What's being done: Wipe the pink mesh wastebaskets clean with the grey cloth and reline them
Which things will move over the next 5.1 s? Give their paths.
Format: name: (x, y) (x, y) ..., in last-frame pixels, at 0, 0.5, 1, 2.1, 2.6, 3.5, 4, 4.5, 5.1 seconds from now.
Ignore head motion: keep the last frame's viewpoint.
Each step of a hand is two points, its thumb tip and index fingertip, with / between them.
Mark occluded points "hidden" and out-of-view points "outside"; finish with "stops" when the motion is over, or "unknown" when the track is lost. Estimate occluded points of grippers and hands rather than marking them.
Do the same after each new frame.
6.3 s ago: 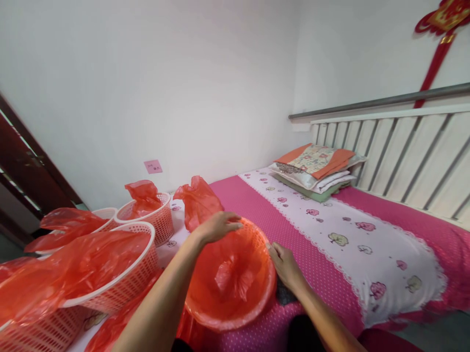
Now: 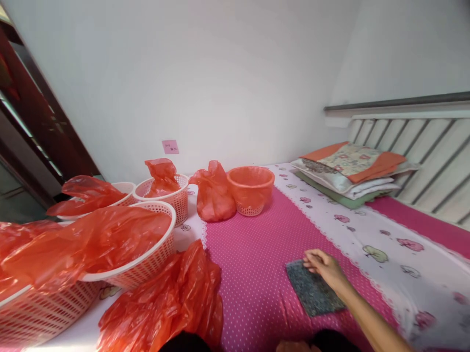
pink mesh wastebasket: (136, 249) (136, 249) (136, 249) (136, 249) (168, 254) (258, 268) (258, 276) stops
filled red plastic bag: (114, 240) (114, 240) (114, 240) (114, 240) (158, 240) (243, 240) (249, 234) (255, 241) (254, 246)
right hand: (305, 254)/(306, 255) (334, 333)/(331, 333) (320, 338)/(319, 337) (322, 336)/(316, 333) (323, 335)/(316, 335) (322, 335)/(318, 338) (322, 336)/(317, 338) (343, 324)/(332, 316) (251, 220)/(248, 219)

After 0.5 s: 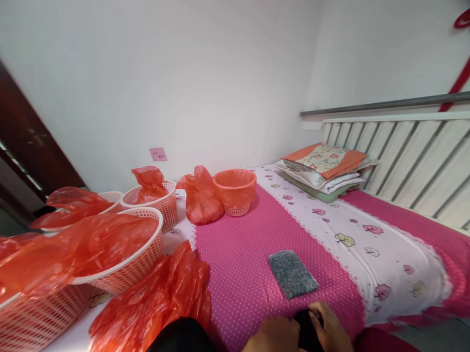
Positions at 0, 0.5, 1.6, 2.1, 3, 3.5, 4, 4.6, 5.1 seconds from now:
pink mesh wastebasket: (125, 254) (125, 254) (125, 254) (156, 255) (235, 258) (234, 264) stops
filled red plastic bag: (103, 243) (103, 243) (103, 243) (146, 241) (224, 236) (229, 230) (231, 234) (228, 238) (231, 222)
right hand: (309, 312)/(308, 313) (297, 318)/(297, 319) (299, 317)/(295, 315) (299, 315)/(295, 316) (298, 315)/(296, 319) (299, 316)/(295, 319) (311, 301)/(305, 297) (225, 216)/(226, 216) (256, 194)/(259, 195)

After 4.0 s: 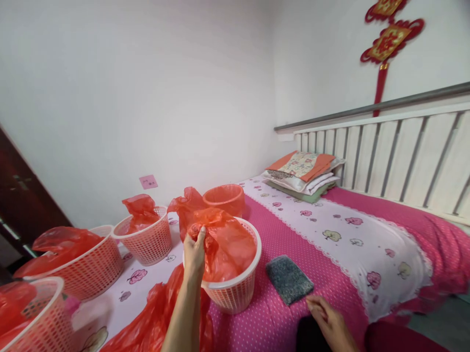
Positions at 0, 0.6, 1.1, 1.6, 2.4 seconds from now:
filled red plastic bag: (220, 244) (217, 248) (219, 233) (217, 254) (218, 249)
left hand: (205, 224)/(205, 226) (211, 236)/(209, 218) (195, 226)/(185, 217) (205, 229)/(208, 221) (212, 235)/(216, 233)
right hand: (308, 300)/(304, 298) (213, 228)/(215, 229) (237, 204)/(241, 205) (203, 240)/(201, 227) (210, 251)/(206, 232)

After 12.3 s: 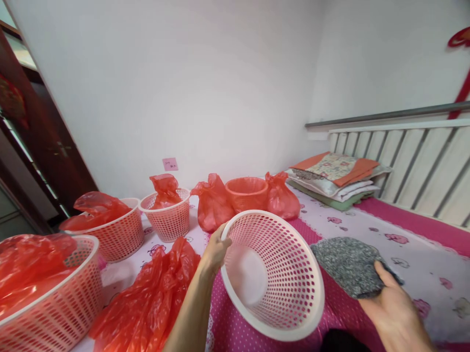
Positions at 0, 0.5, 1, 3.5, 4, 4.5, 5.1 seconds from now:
pink mesh wastebasket: (270, 274) (279, 285) (280, 285) (265, 297) (253, 273) (251, 264) (248, 257)
grey cloth: hidden (316, 244) (305, 244) (276, 235) (277, 226) (297, 262) (270, 270)
left hand: (234, 244)/(239, 223) (240, 253)/(248, 224) (242, 255)/(249, 227) (236, 246)/(245, 228) (226, 230)/(232, 224) (223, 229)/(226, 225) (224, 224)/(227, 221)

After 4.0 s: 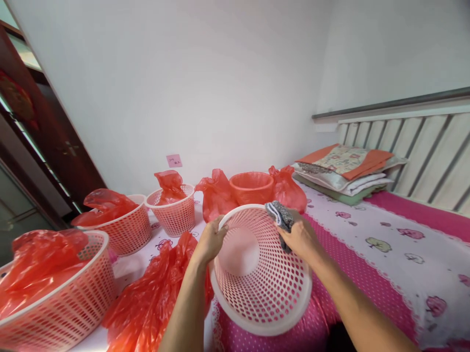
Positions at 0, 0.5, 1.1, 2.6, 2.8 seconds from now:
pink mesh wastebasket: (258, 268) (256, 259) (253, 252) (260, 257) (262, 260)
grey cloth: (283, 221) (303, 257) (276, 265) (292, 298) (306, 279)
right hand: (276, 221)/(275, 209) (296, 251)/(296, 262) (275, 253)/(265, 246) (304, 315)/(280, 294) (322, 294)/(296, 278)

